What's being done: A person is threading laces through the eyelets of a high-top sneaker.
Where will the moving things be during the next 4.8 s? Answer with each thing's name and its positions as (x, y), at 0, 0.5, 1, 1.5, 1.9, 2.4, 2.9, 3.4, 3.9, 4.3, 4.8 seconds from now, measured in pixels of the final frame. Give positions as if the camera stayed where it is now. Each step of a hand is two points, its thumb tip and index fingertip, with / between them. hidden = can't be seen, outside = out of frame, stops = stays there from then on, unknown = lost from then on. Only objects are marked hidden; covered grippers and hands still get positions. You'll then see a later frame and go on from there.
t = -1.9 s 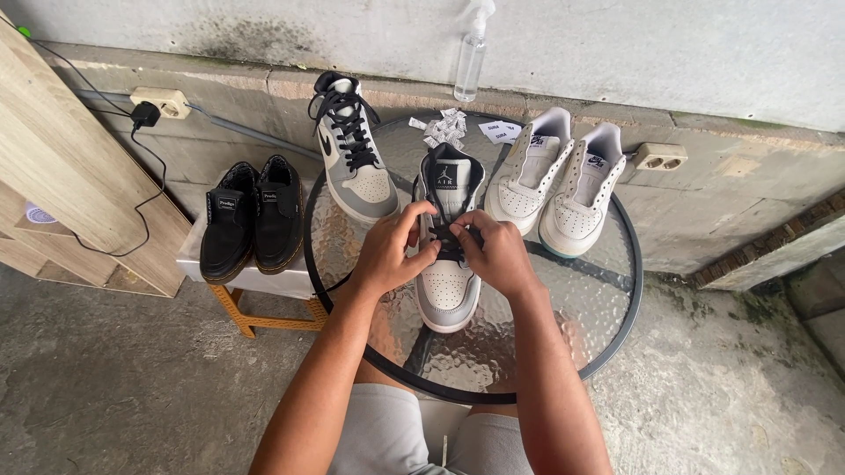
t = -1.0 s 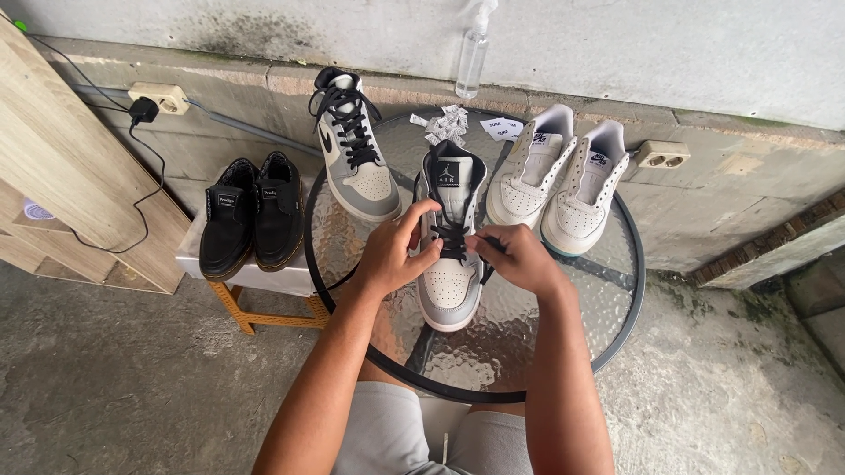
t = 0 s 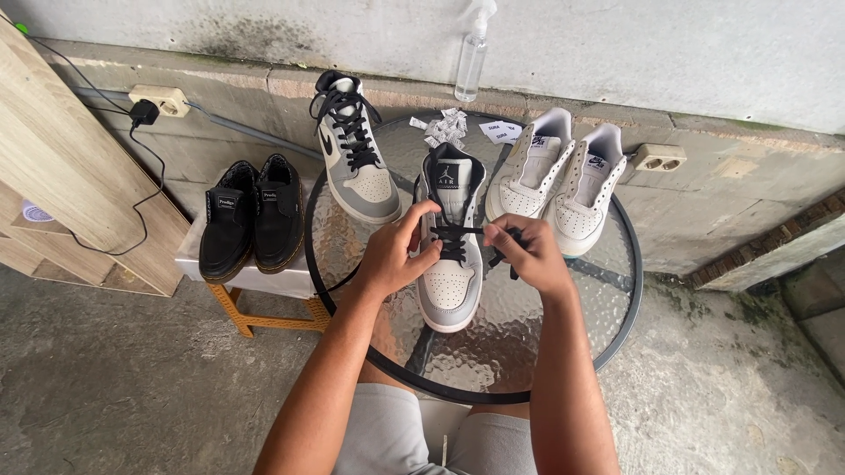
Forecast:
black shoelace: (470, 232) (473, 232) (493, 240) (485, 225) (477, 240) (477, 251) (479, 265) (478, 266) (464, 260) (459, 242) (450, 243)
left hand: (439, 248)/(439, 208) (440, 249)/(439, 210) (424, 237)/(439, 209) (436, 240)/(448, 224) (463, 271)/(459, 270) (484, 301)/(472, 292) (499, 332)/(490, 327) (502, 331)/(495, 327) (506, 331)/(502, 323) (465, 268)/(470, 255) (435, 222)/(451, 214)
right hand: (488, 229)/(486, 246) (495, 228)/(494, 244) (543, 242)/(542, 262) (548, 217)/(549, 235) (486, 192)/(485, 211) (511, 206)/(502, 223) (511, 202)/(507, 222) (519, 191)/(504, 184) (445, 239)/(451, 245) (452, 239)/(453, 234) (456, 228)/(453, 231)

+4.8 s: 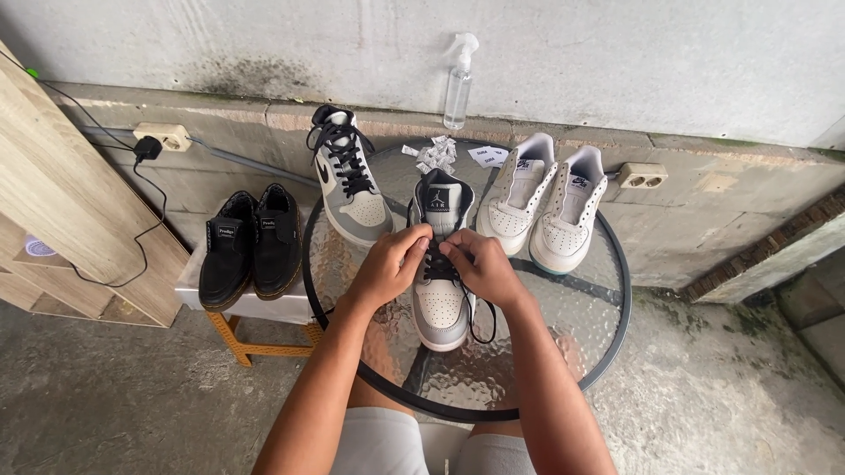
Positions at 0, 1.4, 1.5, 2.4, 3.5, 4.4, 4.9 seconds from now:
left hand: (426, 241)/(440, 233) (412, 241)/(433, 227) (411, 243)/(432, 230) (416, 241)/(430, 229) (430, 251)/(426, 260) (417, 249)/(412, 275) (430, 248)/(432, 245)
right hand: (446, 247)/(444, 250) (442, 252)/(438, 248) (443, 255)/(442, 246) (451, 253)/(447, 250) (494, 219)/(476, 231) (457, 256)/(456, 246) (453, 248)/(448, 243)

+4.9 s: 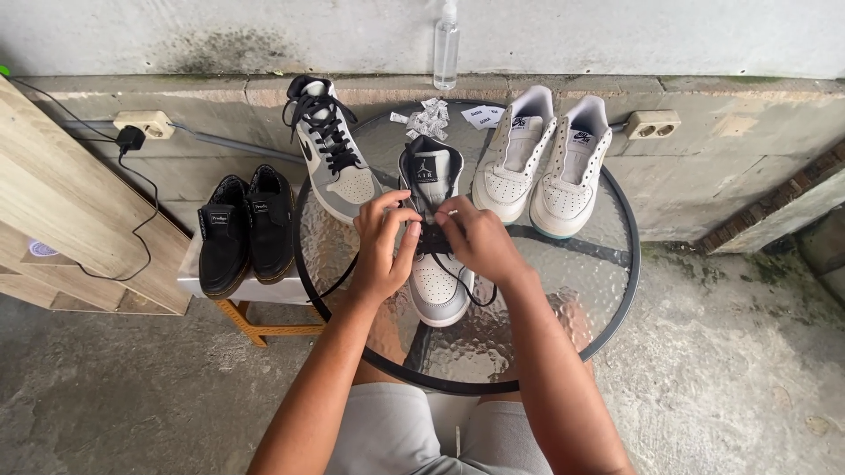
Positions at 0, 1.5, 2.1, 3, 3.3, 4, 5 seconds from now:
black shoelace: (432, 237) (438, 237) (438, 236) (441, 236) (442, 235) (442, 235) (496, 212)
left hand: (415, 225)/(418, 221) (415, 234)/(427, 219) (418, 238)/(431, 227) (425, 230)/(427, 226) (420, 226)/(424, 224) (433, 238)/(431, 231) (427, 243)/(423, 237)
right hand: (443, 221)/(438, 216) (453, 203)/(448, 210) (457, 204)/(451, 210) (465, 195)/(459, 199) (468, 199)/(466, 191) (444, 187)/(441, 174) (666, 205)/(676, 194)

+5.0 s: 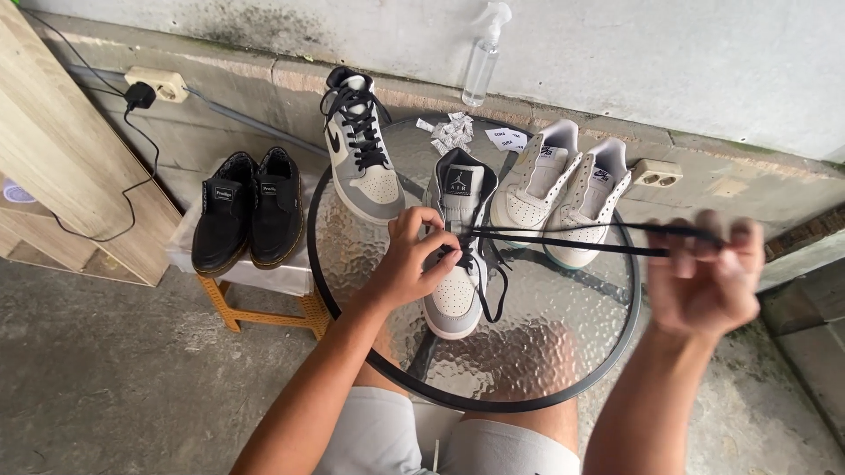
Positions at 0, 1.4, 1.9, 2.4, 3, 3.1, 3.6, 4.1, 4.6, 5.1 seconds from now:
black shoelace: (541, 237) (504, 212) (495, 214) (506, 229) (512, 233) (507, 232) (495, 226) (485, 262) (441, 241) (428, 270)
left hand: (458, 256)/(453, 250) (652, 99)/(615, 126) (691, 7)/(638, 71) (620, 148)/(621, 84) (482, 251)/(486, 260) (455, 259)/(453, 268) (396, 272)/(406, 254) (510, 182)/(510, 229) (481, 156)/(485, 166) (455, 107)/(463, 110)
right hand: (717, 259)/(735, 251) (457, 223)/(465, 234) (464, 229)/(461, 229) (503, 204)/(497, 197) (589, 165)/(561, 194) (611, 157)/(580, 167) (659, 138)/(627, 134) (500, 214)/(480, 226) (424, 241)/(415, 260) (430, 225)/(426, 219)

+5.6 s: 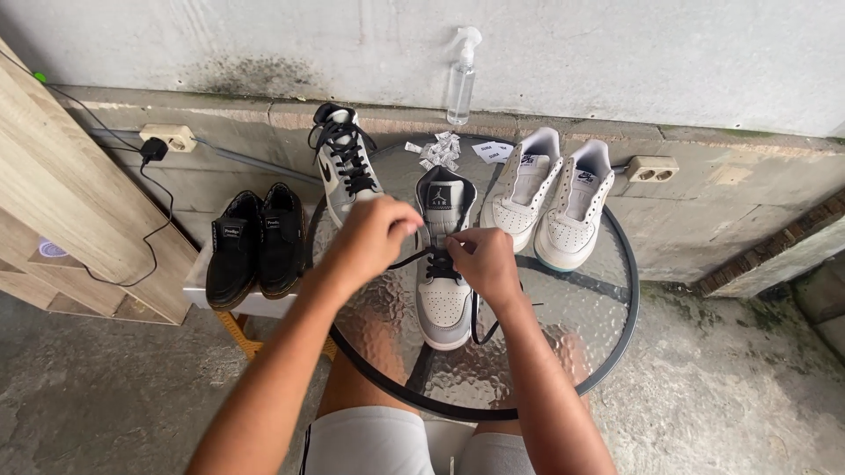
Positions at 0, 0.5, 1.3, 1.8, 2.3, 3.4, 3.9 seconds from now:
black shoelace: (438, 261) (440, 259) (440, 260) (445, 259) (450, 260) (452, 262) (457, 258)
left hand: (413, 228)/(421, 228) (428, 241)/(430, 233) (427, 241)/(432, 236) (434, 241)/(434, 233) (441, 240)/(442, 240) stops
right hand: (453, 240)/(448, 238) (453, 241)/(448, 237) (449, 242)/(444, 242) (455, 239)/(450, 240) (458, 241)/(453, 241) (468, 249)/(461, 240) (487, 244)/(483, 236)

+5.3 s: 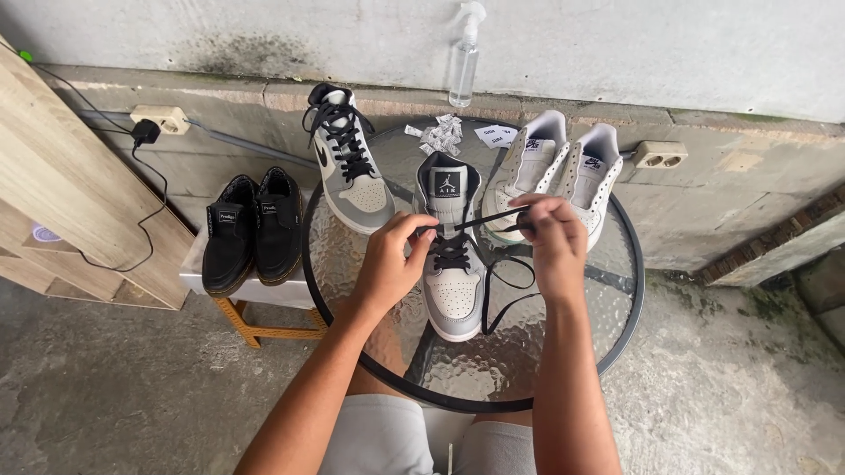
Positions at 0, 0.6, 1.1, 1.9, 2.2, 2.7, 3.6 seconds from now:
black shoelace: (470, 234) (454, 247) (452, 250) (481, 227) (492, 226) (493, 239) (453, 253)
left hand: (431, 231)/(437, 223) (438, 229)/(448, 221) (444, 197)/(456, 192) (441, 204)/(451, 194) (439, 205)/(451, 196) (437, 211)/(451, 199) (449, 250)/(437, 227)
right hand: (540, 211)/(533, 218) (473, 239)/(478, 231) (471, 237)/(476, 241) (559, 213)/(555, 223) (593, 215)/(581, 217) (588, 210)/(573, 219) (464, 235)/(463, 240)

